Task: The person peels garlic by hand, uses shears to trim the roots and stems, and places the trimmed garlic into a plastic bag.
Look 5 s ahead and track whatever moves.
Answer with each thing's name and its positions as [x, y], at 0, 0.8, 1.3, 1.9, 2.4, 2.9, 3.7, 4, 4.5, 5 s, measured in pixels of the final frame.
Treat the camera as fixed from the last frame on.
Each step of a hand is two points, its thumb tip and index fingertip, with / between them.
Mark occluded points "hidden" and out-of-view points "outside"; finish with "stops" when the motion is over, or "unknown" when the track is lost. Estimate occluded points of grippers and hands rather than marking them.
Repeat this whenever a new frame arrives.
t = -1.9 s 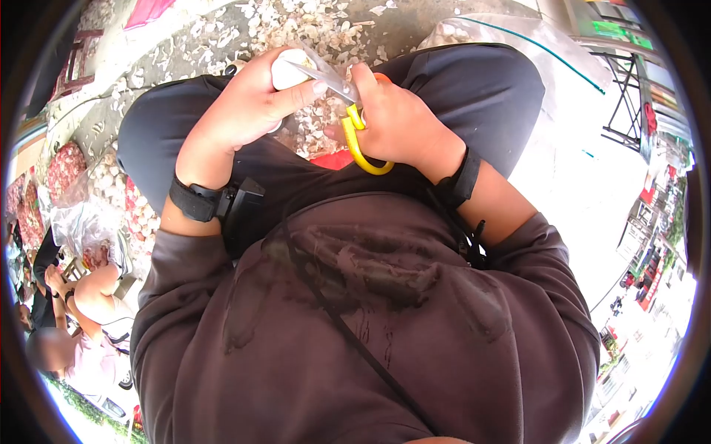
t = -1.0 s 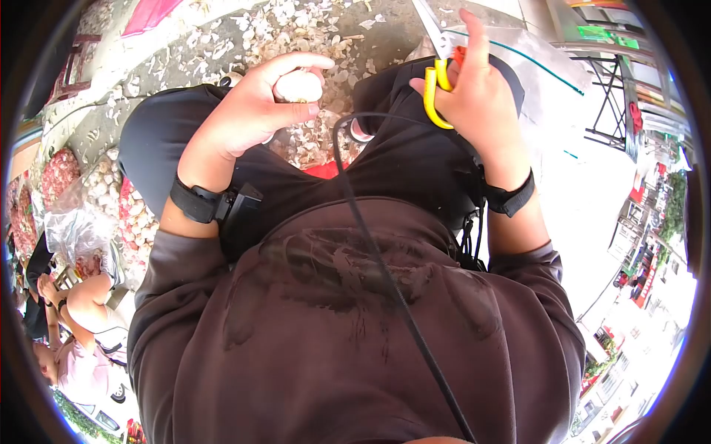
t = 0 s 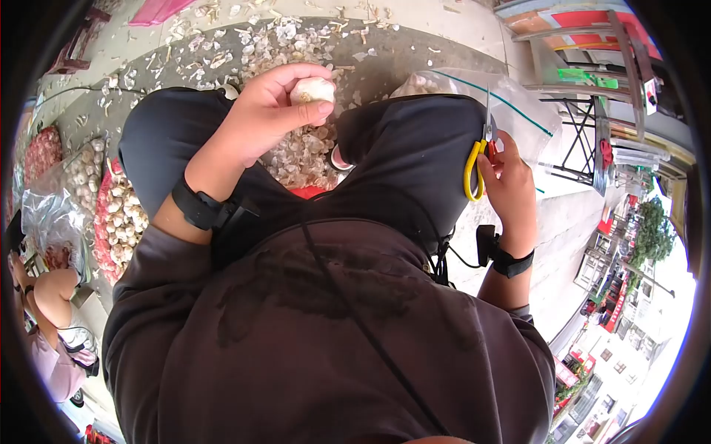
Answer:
shears with yellow and orange handles: [487, 143] [469, 140] stops
small white garlic bulb: [313, 94] [301, 99] [316, 99] [312, 116] [317, 86] [329, 98] [331, 80] [332, 91] [327, 104] [328, 103]
left hand: [326, 107]/[333, 76] [298, 85]/[322, 84] [311, 75]/[338, 68] [310, 79]/[326, 61] [304, 71]/[320, 61] [320, 84]/[331, 84] [316, 75]/[325, 73] [317, 81]/[325, 83] [316, 81]/[326, 90] [310, 69]/[335, 89]
right hand: [483, 160]/[497, 136] [477, 147]/[485, 131] [423, 134]/[428, 110] [314, 108]/[309, 96] [332, 100]/[328, 86] [329, 85]/[326, 92] [333, 83]/[330, 86] [320, 94]/[334, 85] [326, 88]/[315, 118] [345, 80]/[326, 113]

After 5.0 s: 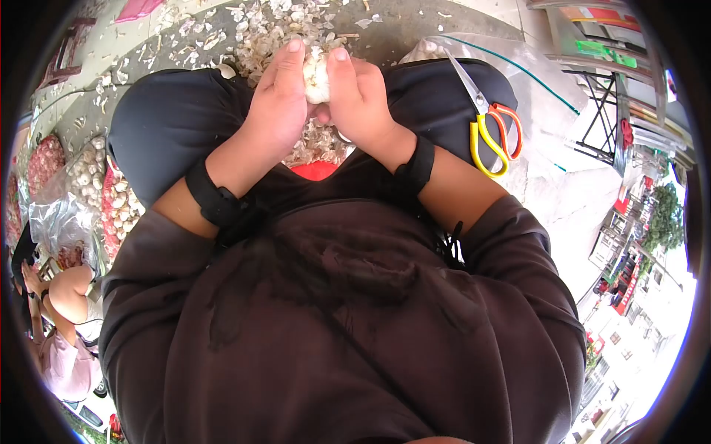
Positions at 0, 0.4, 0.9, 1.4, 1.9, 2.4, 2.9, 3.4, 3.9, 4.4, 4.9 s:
small white garlic bulb: [317, 78] [316, 72] [314, 80] [321, 83] [313, 81] [296, 57] [304, 69] [313, 80] [293, 81] [303, 90] [314, 75]
left hand: [292, 42]/[325, 61] [288, 41]/[312, 51] [301, 39]/[322, 72] [306, 41]/[331, 80] [294, 43]/[320, 75] [275, 41]/[300, 47] [306, 53]/[313, 58] [318, 65]/[327, 56] [313, 96]/[318, 72] [318, 116]/[319, 86] [325, 97]/[331, 62]
right hand: [334, 50]/[315, 89] [306, 63]/[303, 84] [297, 77]/[302, 96] [319, 65]/[312, 98] [333, 57]/[312, 89] [302, 74]/[304, 44] [325, 67]/[324, 60] [338, 59]/[336, 47] [321, 82]/[307, 66] [325, 87]/[322, 79] [335, 76]/[329, 38]

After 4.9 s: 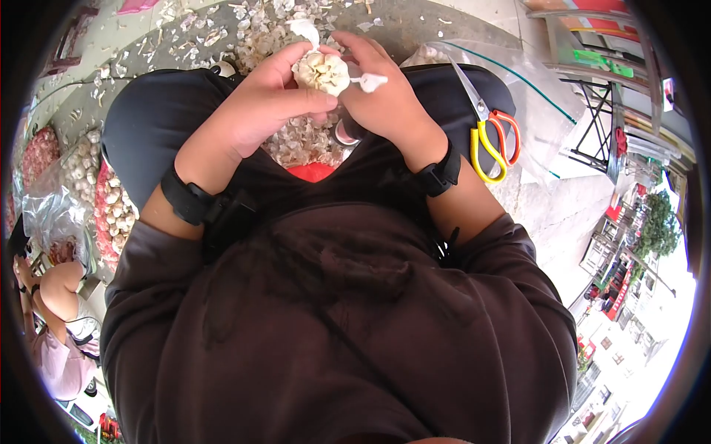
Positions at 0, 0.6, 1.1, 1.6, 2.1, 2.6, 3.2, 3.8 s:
small white garlic bulb: [322, 74] [296, 71] [308, 79] [480, 184] [393, 110] [360, 99] [360, 107] [360, 92]
left hand: [333, 97]/[339, 63] [291, 44]/[305, 45] [273, 31]/[292, 32] [318, 66]/[313, 34] [338, 93]/[339, 94] [356, 105]/[356, 88] [341, 91]/[341, 88] [356, 110]/[354, 97]
right hand: [340, 77]/[337, 39] [321, 82]/[322, 63] [291, 102]/[299, 63] [442, 207]/[462, 163] [362, 128]/[375, 87] [366, 104]/[360, 55] [366, 109]/[349, 75] [357, 96]/[346, 70]

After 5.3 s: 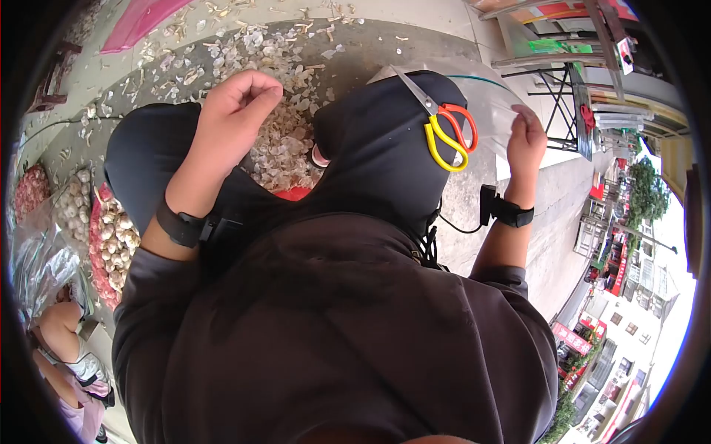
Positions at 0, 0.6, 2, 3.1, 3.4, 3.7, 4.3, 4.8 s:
shears with yellow and orange handles: [437, 114] [436, 115] [405, 102] [335, 131] [330, 130] [328, 114] [450, 108] [453, 111]
large white garlic bulb: hidden hidden [123, 226] [237, 81] [247, 92] [271, 97] [252, 108] [241, 118]
left hand: [279, 91]/[279, 95] [132, 235]/[127, 230] [134, 223]/[128, 230] [216, 100]/[246, 44] [252, 110]/[252, 53] [277, 118]/[277, 65] [286, 114]/[277, 96] [221, 72]/[262, 88]
right hand: [513, 111]/[513, 105] [444, 133]/[441, 111] [393, 136]/[389, 89] [333, 176]/[325, 104] [317, 165]/[314, 97] [318, 132]/[324, 96] [447, 129]/[458, 100] [450, 132]/[463, 102]

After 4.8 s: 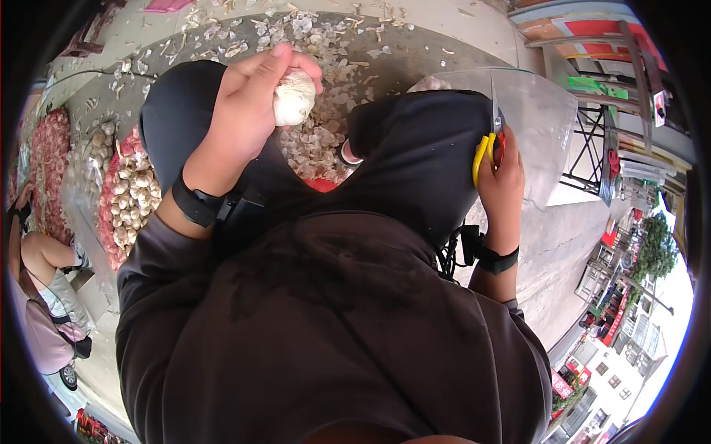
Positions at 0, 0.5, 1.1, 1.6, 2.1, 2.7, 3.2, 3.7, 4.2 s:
shears with yellow and orange handles: [494, 134] [488, 147] stops
large white garlic bulb: [292, 98] [327, 74] [356, 95] [347, 83] [342, 83] [330, 72] [337, 77] [341, 95] [336, 87]
left hand: [281, 47]/[319, 72] [337, 81]/[345, 42] [354, 91]/[370, 65] [324, 50]/[360, 50] [331, 64]/[350, 49] [300, 58]/[323, 49] [301, 70]/[315, 65] [332, 68]/[346, 95] [319, 61]/[346, 85]
right hand: [487, 154]/[505, 127] [491, 146]/[509, 136] [369, 78]/[342, 74] [378, 57]/[342, 62] [374, 57]/[336, 67] [347, 81]/[354, 55] [327, 92]/[344, 53] [335, 87]/[332, 63] [356, 73]/[339, 61]

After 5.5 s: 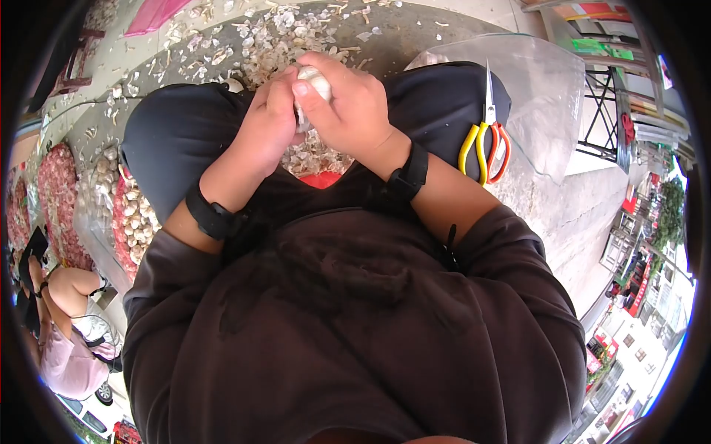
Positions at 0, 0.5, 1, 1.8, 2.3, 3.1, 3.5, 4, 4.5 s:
large white garlic bulb: [312, 90] [300, 82] [298, 86] [298, 87] [288, 89] [326, 127] [322, 127] [354, 80] [319, 95]
left hand: [290, 69]/[313, 80] [277, 61]/[311, 79] [331, 101]/[315, 72] [323, 105]/[307, 75] [293, 77]/[307, 71] [311, 86]/[326, 81] [306, 90]/[314, 92] [330, 110]/[329, 54] [317, 122]/[316, 64]
right hand: [296, 87]/[303, 62] [321, 65]/[308, 54] [318, 70]/[313, 58] [316, 71]/[290, 62] [316, 78]/[300, 60] [334, 153]/[322, 76] [329, 155]/[323, 75] [389, 81]/[356, 41] [381, 115]/[381, 74]

